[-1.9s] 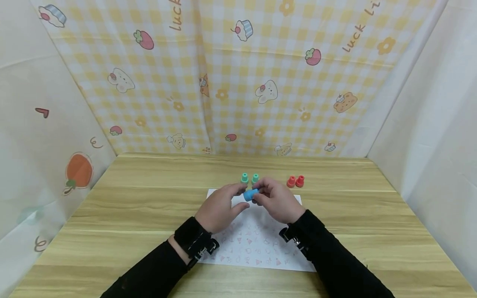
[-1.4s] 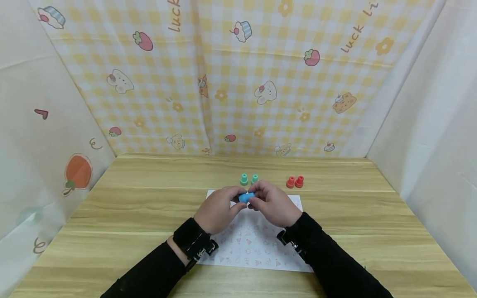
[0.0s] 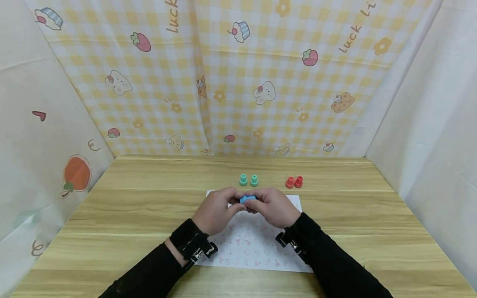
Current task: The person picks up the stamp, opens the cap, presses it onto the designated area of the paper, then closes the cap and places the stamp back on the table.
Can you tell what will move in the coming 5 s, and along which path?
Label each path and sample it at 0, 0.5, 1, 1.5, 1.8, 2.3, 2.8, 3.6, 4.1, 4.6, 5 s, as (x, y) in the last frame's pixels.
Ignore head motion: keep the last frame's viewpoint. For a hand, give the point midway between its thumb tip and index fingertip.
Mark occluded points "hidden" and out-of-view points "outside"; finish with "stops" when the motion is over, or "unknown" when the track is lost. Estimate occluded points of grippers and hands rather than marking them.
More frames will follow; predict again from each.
blue stamp: (250, 199) (249, 198) (249, 198) (253, 196) (257, 193) (261, 192) (264, 198) (264, 205) stops
right hand: (240, 203) (240, 202) (240, 201) (248, 195) (254, 192) (258, 192) (260, 200) (259, 206) stops

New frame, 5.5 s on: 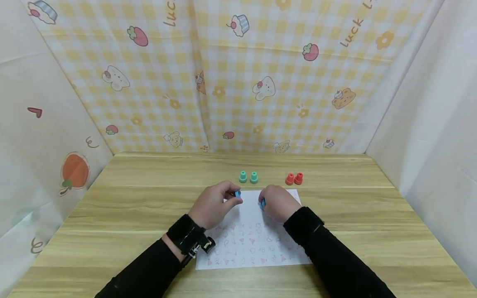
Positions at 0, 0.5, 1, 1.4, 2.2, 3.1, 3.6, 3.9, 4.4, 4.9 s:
blue stamp: (262, 204) (263, 203) (262, 204) (270, 193) (263, 192) (251, 199) stops
blue stamp cap: (238, 194) (237, 194) (238, 194) (238, 195) (240, 195) (244, 199) stops
left hand: (238, 196) (238, 197) (239, 197) (239, 197) (242, 198) (245, 202) stops
right hand: (260, 206) (261, 206) (261, 205) (264, 195) (260, 195) (250, 202) stops

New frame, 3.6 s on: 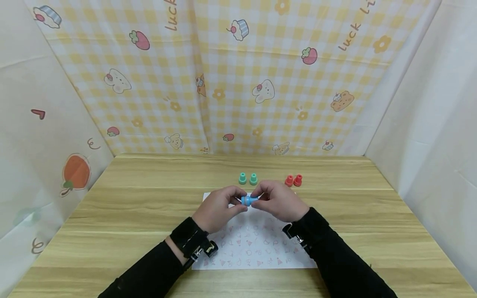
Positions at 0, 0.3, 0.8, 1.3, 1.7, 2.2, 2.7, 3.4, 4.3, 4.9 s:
blue stamp: (250, 200) (251, 200) (250, 201) (250, 201) (250, 202) (250, 202) (252, 198) (272, 174) (278, 178) (278, 180)
blue stamp cap: (244, 200) (244, 201) (244, 201) (244, 202) (244, 202) (244, 202) (247, 201) (270, 177) (277, 182) (278, 184)
left hand: (246, 204) (246, 204) (246, 204) (246, 205) (246, 206) (246, 206) (243, 200) (229, 197) (224, 194) unknown
right hand: (249, 204) (248, 204) (248, 205) (247, 205) (246, 206) (246, 206) (249, 200) (270, 174) (275, 175) (275, 178)

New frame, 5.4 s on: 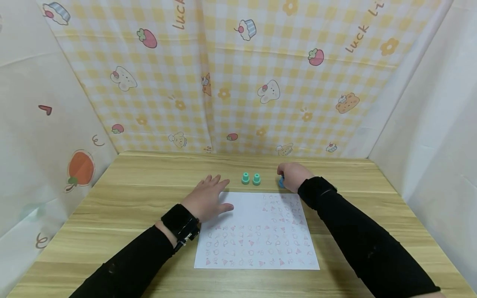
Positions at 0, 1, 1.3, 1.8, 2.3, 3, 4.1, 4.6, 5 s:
mint green stamp: (256, 179) (256, 179) (256, 178) (257, 177) (251, 187) (253, 192) (253, 193) (252, 193) (255, 191)
mint green stamp cap: (256, 184) (256, 183) (255, 183) (254, 180) (247, 189) (246, 193) (245, 195) stops
right hand: (278, 177) (252, 177) (252, 175) (255, 177) (252, 187) (246, 194) (244, 196) (244, 196) (250, 192)

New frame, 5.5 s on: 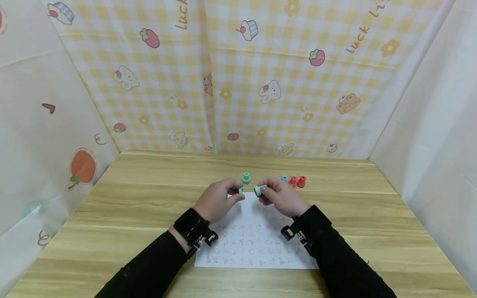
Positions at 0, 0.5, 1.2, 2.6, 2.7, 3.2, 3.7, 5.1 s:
mint green stamp: (259, 190) (259, 195) (265, 205) (265, 210) (265, 210) (265, 209) (268, 204) (254, 196)
mint green stamp cap: (241, 190) (240, 190) (240, 190) (241, 190) (241, 190) (242, 190) (241, 191) (249, 197)
left hand: (241, 193) (241, 193) (241, 192) (242, 193) (242, 193) (242, 193) (242, 194) (250, 199)
right hand: (256, 190) (257, 193) (262, 206) (262, 212) (262, 212) (261, 213) (263, 210) (254, 198)

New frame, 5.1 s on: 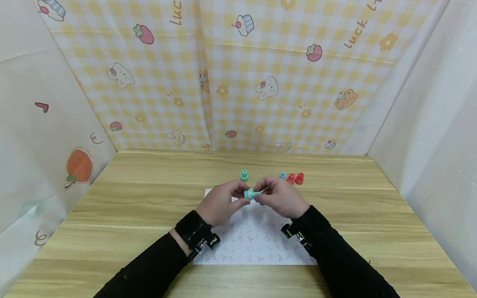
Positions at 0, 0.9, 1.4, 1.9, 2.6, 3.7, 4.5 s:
mint green stamp: (252, 194) (252, 195) (251, 197) (251, 195) (264, 172) (269, 177) hidden
mint green stamp cap: (246, 195) (246, 196) (246, 197) (246, 196) (261, 175) (268, 181) hidden
left hand: (248, 197) (248, 200) (248, 201) (247, 199) (229, 195) unknown
right hand: (252, 196) (249, 197) (249, 199) (248, 196) (261, 171) (266, 175) (253, 170)

